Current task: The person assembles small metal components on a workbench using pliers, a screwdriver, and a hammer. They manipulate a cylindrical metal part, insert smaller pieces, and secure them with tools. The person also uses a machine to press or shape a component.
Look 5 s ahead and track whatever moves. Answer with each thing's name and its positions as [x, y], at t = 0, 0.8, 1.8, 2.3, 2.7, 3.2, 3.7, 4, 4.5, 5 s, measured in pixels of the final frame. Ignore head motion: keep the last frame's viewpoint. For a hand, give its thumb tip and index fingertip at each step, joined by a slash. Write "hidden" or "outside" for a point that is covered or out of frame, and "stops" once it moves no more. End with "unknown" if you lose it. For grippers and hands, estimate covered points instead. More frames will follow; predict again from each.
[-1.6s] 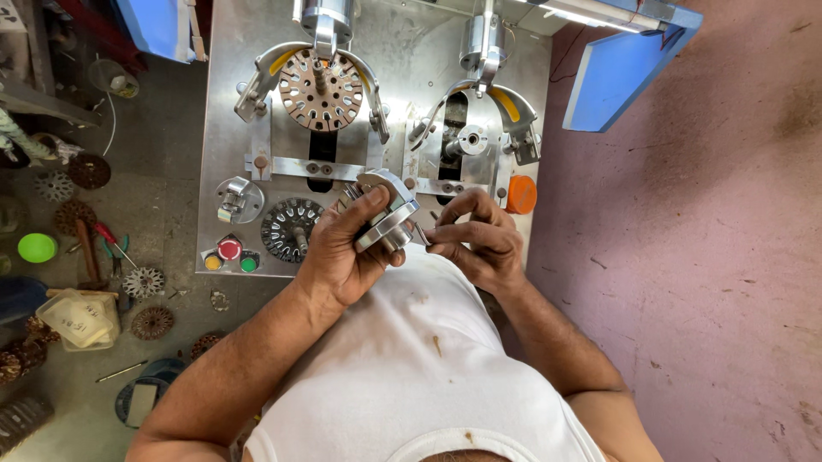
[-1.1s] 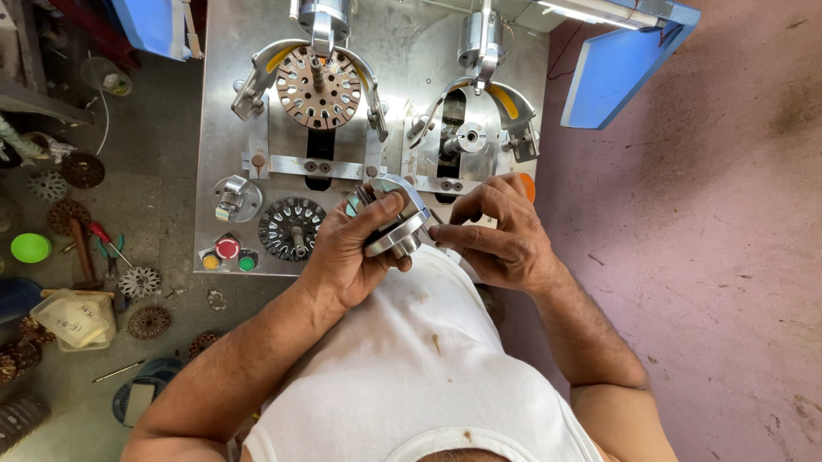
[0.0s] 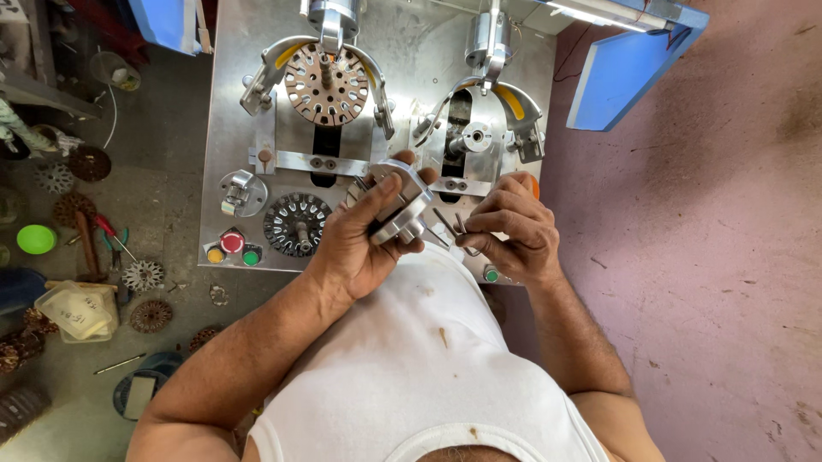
flanged cylindrical metal fixture: [396, 205] [386, 209] [402, 195] [407, 187] [420, 175] [318, 178] [335, 208] [340, 209] [376, 212] [385, 219]
small silver hex key: [438, 239] [439, 224] [412, 216] [435, 208] hidden hidden hidden [387, 197] [399, 222] [407, 234]
small dark hex key: [444, 223] [453, 236] [446, 249] [442, 255] [400, 234] [365, 217] hidden hidden hidden hidden
left hand: [387, 182]/[408, 166] [354, 164]/[401, 171] [375, 161]/[409, 160] [420, 178]/[405, 145] [422, 172]/[416, 136] [278, 162]/[314, 142] [287, 173]/[343, 173] [291, 170]/[338, 176] [342, 166]/[397, 185] [367, 178]/[406, 185]
right hand: [452, 248]/[461, 228] [431, 245]/[437, 196] [423, 233]/[427, 214] [444, 217]/[448, 217] [437, 224]/[438, 224] [403, 226]/[396, 212] [367, 229]/[363, 199] [393, 208]/[389, 189] [409, 239]/[411, 223] [414, 240]/[411, 230]

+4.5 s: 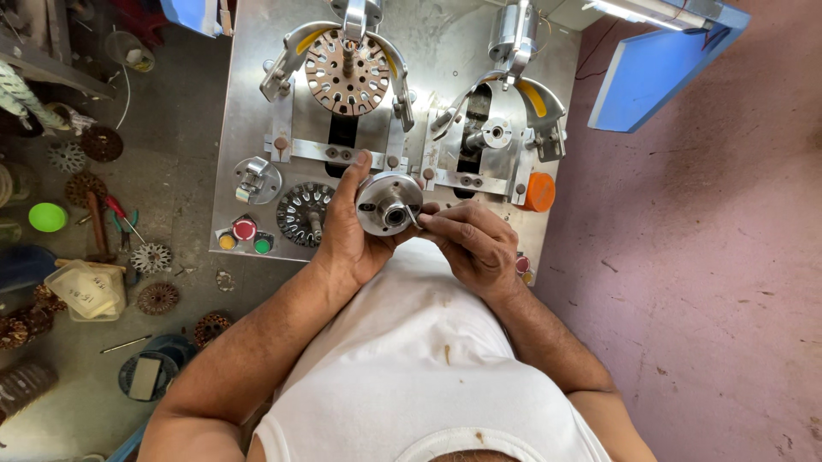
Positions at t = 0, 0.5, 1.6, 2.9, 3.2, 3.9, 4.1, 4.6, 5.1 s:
flanged cylindrical metal fixture: [388, 204] [396, 211] [403, 211] [420, 240] [432, 232] [458, 212] [456, 215] [441, 218] [432, 232]
flat metal bar: hidden hidden hidden hidden hidden [701, 229] [546, 269] [536, 254] [493, 233]
small silver hex key: [411, 216] [418, 227] [421, 226] [457, 212] [457, 212] hidden hidden hidden hidden
left hand: [356, 155]/[410, 178] [380, 169]/[420, 178] [384, 178]/[405, 184] [438, 240]/[435, 233] [447, 211]/[447, 216] [435, 158]/[451, 188] [434, 164]/[448, 197] [424, 166]/[452, 189] [421, 166]/[449, 147]
right hand: [420, 233]/[423, 217] [426, 234]/[424, 224] [425, 234]/[426, 220] outside outside [744, 241]/[749, 207] [532, 275]/[552, 252] [536, 250]/[559, 235] [437, 251]/[472, 211]

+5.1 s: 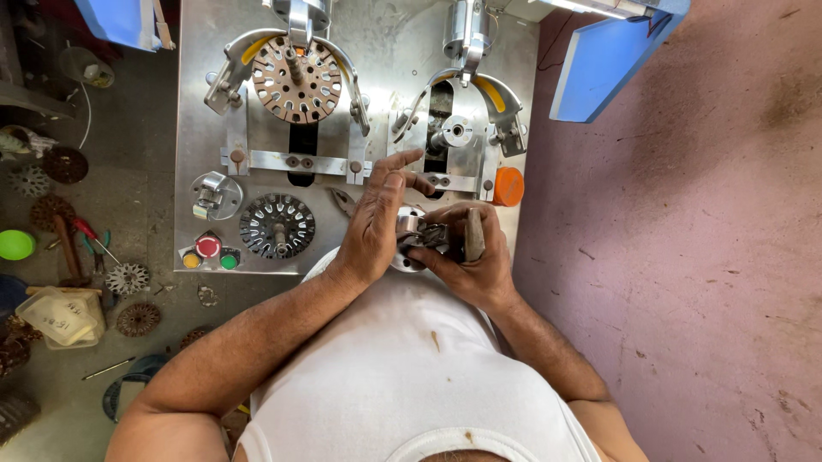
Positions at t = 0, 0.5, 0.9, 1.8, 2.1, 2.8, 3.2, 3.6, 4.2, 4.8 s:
flat metal bar: [474, 235] [494, 244] [482, 237] [488, 239] [489, 220] [489, 217] [484, 221] [482, 227] stops
left hand: [397, 175]/[424, 153] [394, 177]/[427, 159] [393, 175]/[426, 155] [398, 176]/[422, 157] [411, 184]/[431, 191] [415, 182]/[432, 188] [404, 176]/[429, 180] [404, 176]/[425, 167] [401, 176]/[422, 161] [401, 177]/[423, 160]
right hand: [421, 256]/[452, 215] [426, 254]/[457, 216] [423, 258]/[456, 214] [429, 254]/[464, 217] [434, 244]/[458, 205] [434, 242]/[457, 202] [428, 244]/[457, 207] [424, 249]/[454, 210] stops

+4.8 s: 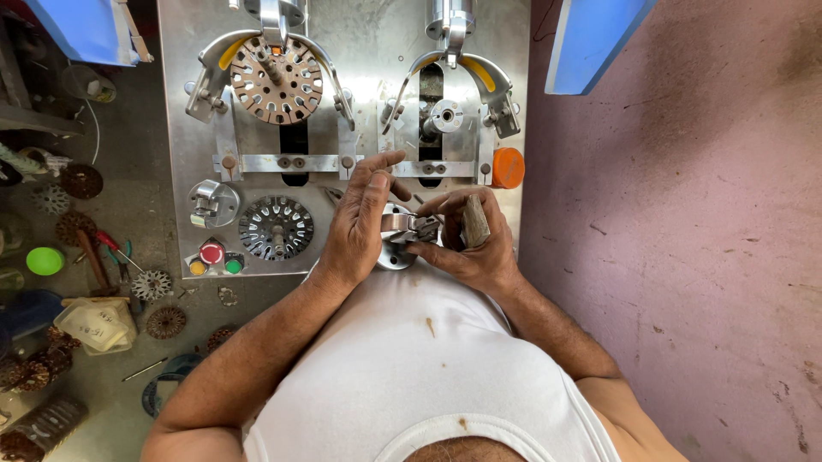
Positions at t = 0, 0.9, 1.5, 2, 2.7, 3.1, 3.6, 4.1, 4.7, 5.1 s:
flanged cylindrical metal fixture: [401, 235] [400, 236] [399, 237] [399, 234] [374, 231] [363, 239] [408, 230] [312, 254] [333, 244] [338, 243]
pink-handled pliers: [334, 196] [334, 196] [334, 196] [334, 196] [334, 196] [334, 196] [334, 196] [334, 196] [342, 215] [370, 218]
flat metal bar: [475, 222] [476, 225] [477, 227] [494, 222] outside hidden hidden hidden hidden hidden
small silver hex key: hidden hidden hidden hidden [453, 199] [453, 199] [453, 199] [381, 207] [395, 203] [401, 201]
left hand: [378, 178]/[402, 158] [379, 179]/[401, 159] [376, 182]/[399, 162] [373, 179]/[396, 157] [365, 173]/[388, 169] [385, 233]/[371, 223] [400, 199]/[410, 214] [317, 245]/[313, 238] [344, 240]/[337, 225] [352, 245]/[346, 229]
right hand: [418, 251]/[445, 207] [416, 253]/[444, 212] [419, 251]/[450, 212] [435, 237]/[466, 202] outside outside [755, 57]/[780, 37] [414, 222]/[408, 212] [369, 251]/[376, 232] [400, 245]/[407, 232]

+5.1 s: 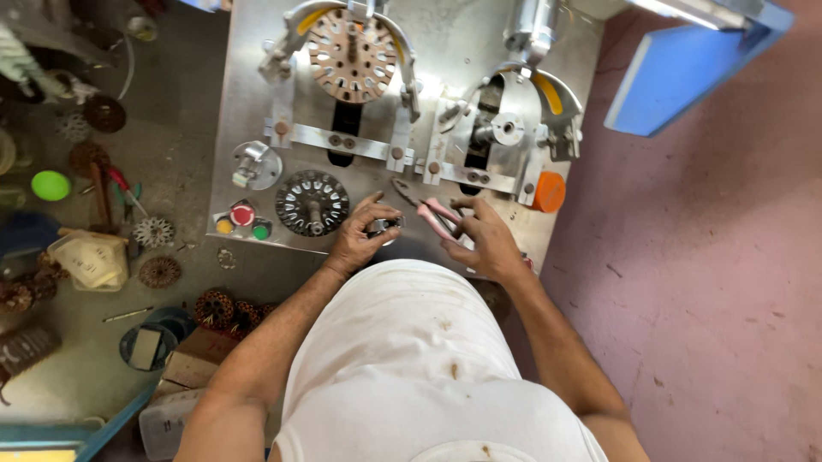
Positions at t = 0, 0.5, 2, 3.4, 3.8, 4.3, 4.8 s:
flanged cylindrical metal fixture: [381, 227] [376, 225] hidden [426, 183] stops
pink-handled pliers: [430, 212] [460, 215] hidden hidden hidden hidden hidden
left hand: [397, 233]/[395, 216] [386, 243]/[381, 217] [166, 363]/[134, 365] [408, 208]/[409, 188] [429, 205]/[426, 194] [427, 193]/[424, 182] [435, 183]/[433, 173]
right hand: [447, 245]/[456, 234] [488, 260]/[473, 221] outside [505, 215]/[508, 209] [468, 205]/[472, 199] [459, 201]/[469, 201] [449, 208]/[457, 204]

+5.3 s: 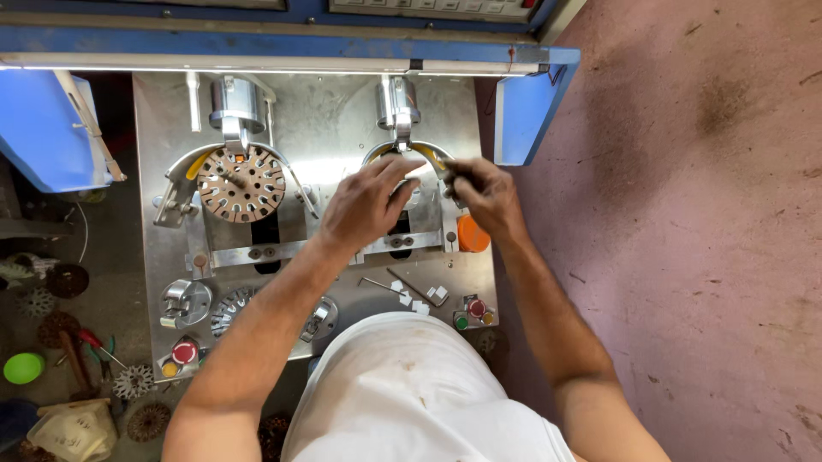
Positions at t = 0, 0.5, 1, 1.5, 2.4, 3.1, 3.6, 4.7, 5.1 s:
small silver hex key: [444, 163] [432, 148] [420, 132] [408, 117] hidden [416, 93] stops
left hand: [412, 184]/[416, 167] [395, 84]/[385, 78] [400, 78]/[380, 82] [403, 78]/[393, 70] [398, 76]/[388, 68] [384, 81]/[387, 77] stops
right hand: [456, 183]/[446, 165] [419, 85]/[418, 76] [408, 83]/[409, 82] [401, 76]/[401, 80] [421, 78]/[424, 63] [402, 73]/[412, 70] stops

